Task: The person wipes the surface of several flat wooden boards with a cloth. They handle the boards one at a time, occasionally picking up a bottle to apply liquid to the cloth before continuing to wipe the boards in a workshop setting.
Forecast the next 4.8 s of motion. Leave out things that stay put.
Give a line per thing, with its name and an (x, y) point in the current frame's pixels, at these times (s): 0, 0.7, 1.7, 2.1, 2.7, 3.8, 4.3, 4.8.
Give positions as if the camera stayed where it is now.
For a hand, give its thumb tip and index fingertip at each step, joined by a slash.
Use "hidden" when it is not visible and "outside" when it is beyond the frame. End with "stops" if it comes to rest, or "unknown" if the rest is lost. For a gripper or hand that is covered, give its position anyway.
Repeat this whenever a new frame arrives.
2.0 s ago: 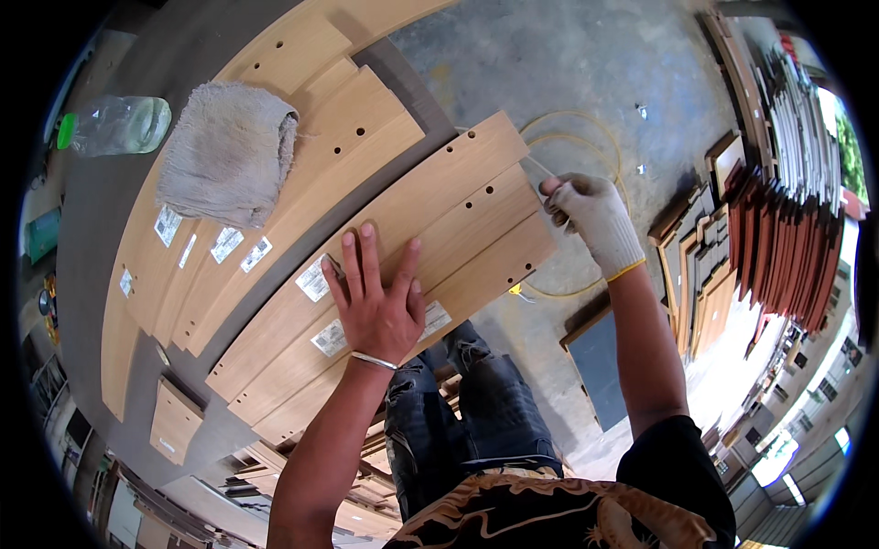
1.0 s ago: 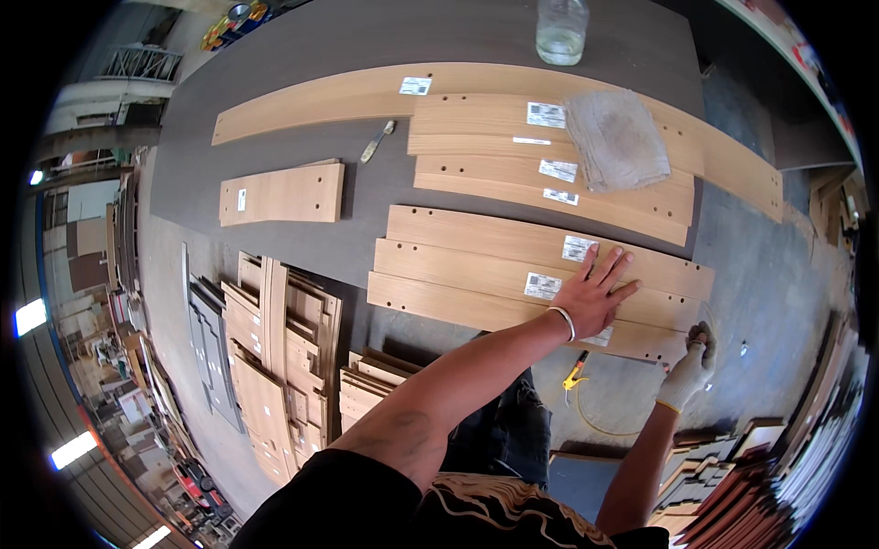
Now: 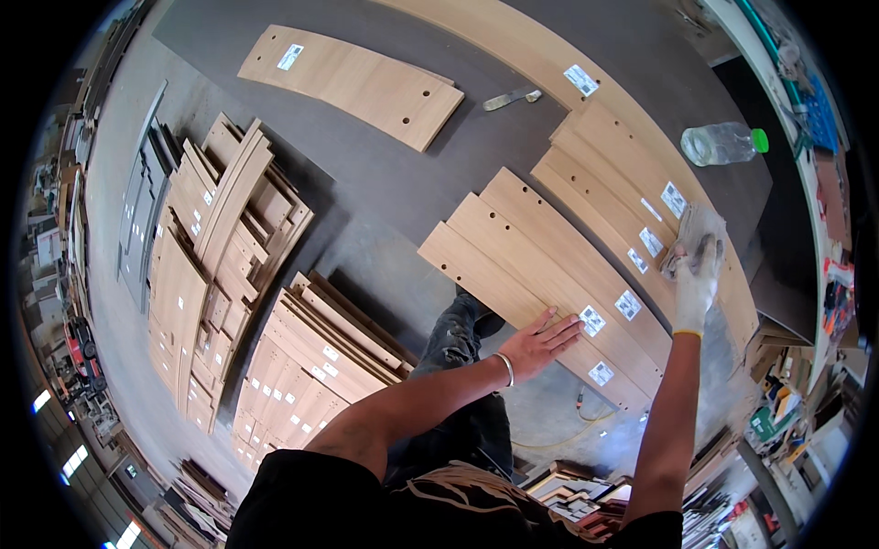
grey wiping cloth: (698, 236) (699, 295) (536, 486) (517, 474) (490, 472) (483, 457) (486, 459) (532, 417)
light wooden board with drilled holes: (533, 314) (527, 340) (566, 340) stops
light wooden board with drilled holes: (566, 295) (566, 295) (583, 297) (585, 306) (598, 322) stops
light wooden board with drilled holes: (597, 274) (597, 274) (597, 274) (597, 274) (616, 286) (628, 264) (609, 285) (622, 297)
left hand: (553, 352)/(579, 332) (552, 372)/(572, 351) (556, 295)/(591, 272) (563, 301)/(593, 284) (570, 316)/(603, 298) (591, 259)/(617, 248) (583, 274)/(605, 265) (574, 292)/(616, 279)
right hand: (689, 254)/(710, 234) (697, 309)/(708, 294) (545, 507)/(553, 489) (526, 497)/(537, 482) (498, 497)/(507, 483) (489, 488)/(498, 478) (494, 489)/(502, 477) (548, 441)/(555, 430)

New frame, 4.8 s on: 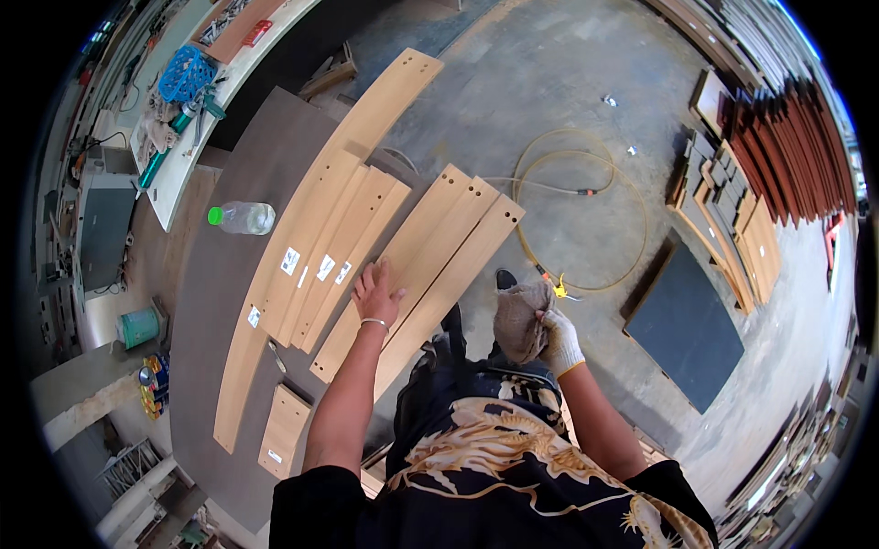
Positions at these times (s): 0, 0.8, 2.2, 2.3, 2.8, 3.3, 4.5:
grey wiping cloth: (522, 320) (483, 276) (443, 254) stops
light wooden board with drilled holes: (393, 255) (404, 235) stops
left hand: (400, 293)/(383, 258) (426, 306)/(395, 282) (432, 305)/(406, 281) (432, 305)/(406, 281) unknown
right hand: (538, 313)/(534, 300) (490, 280)/(478, 266) (504, 192)/(502, 190) (505, 192)/(502, 191) (514, 193)/(504, 190) stops

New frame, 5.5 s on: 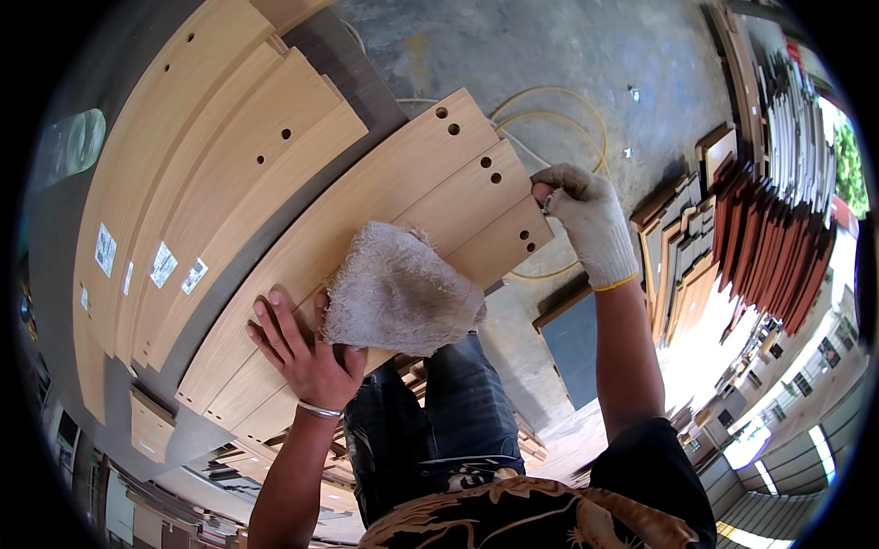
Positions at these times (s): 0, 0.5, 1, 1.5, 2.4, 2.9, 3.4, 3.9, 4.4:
grey wiping cloth: (398, 291) (398, 291) (375, 277) (477, 233) (499, 332) (305, 271) (277, 287) (267, 283) (264, 284)
flat metal scraper blade: hidden hidden hidden (131, 359) (131, 359) (131, 359) (148, 367) (208, 383) (226, 400)
small thin trimming blade: (543, 205) (508, 178) hidden hidden hidden hidden hidden hidden hidden
left hand: (353, 337)/(313, 292) (333, 334)/(300, 290) (340, 324)/(302, 282) (363, 304)/(338, 261) (366, 297)/(342, 253) (182, 374)/(161, 370) (153, 366)/(149, 364) (205, 381)/(204, 383) (222, 395)/(221, 399)
right hand: (550, 193)/(534, 181) (523, 169)/(508, 165) (418, 348)/(401, 302) (488, 275)/(463, 249) (563, 480)/(522, 280) (325, 310)/(291, 272) (304, 322)/(261, 295) (294, 318)/(250, 292) (294, 317)/(244, 296)

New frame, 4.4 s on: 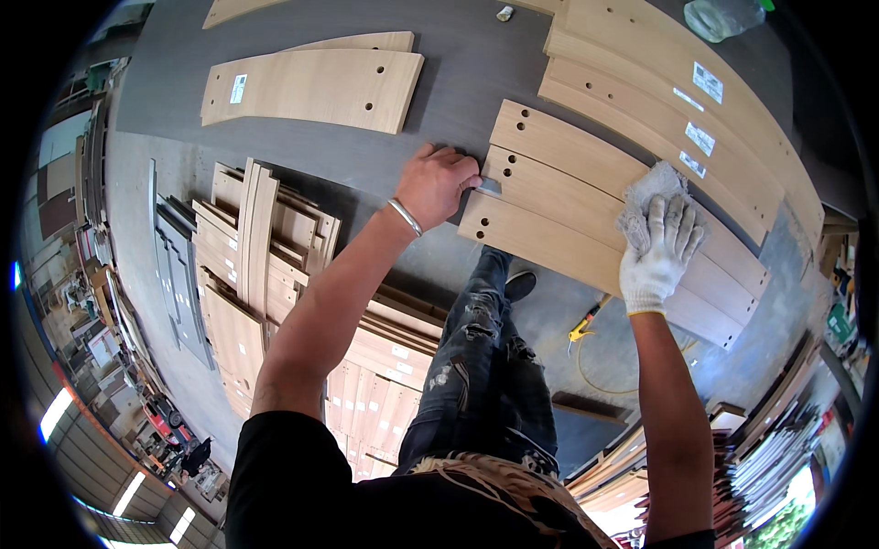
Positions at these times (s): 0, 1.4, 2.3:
grey wiping cloth: (657, 205) (660, 211) (680, 227)
flat metal scraper blade: (488, 185) (484, 166) (495, 201)
left hand: (474, 175)/(468, 175) (467, 161)/(464, 161) (492, 222)/(494, 183)

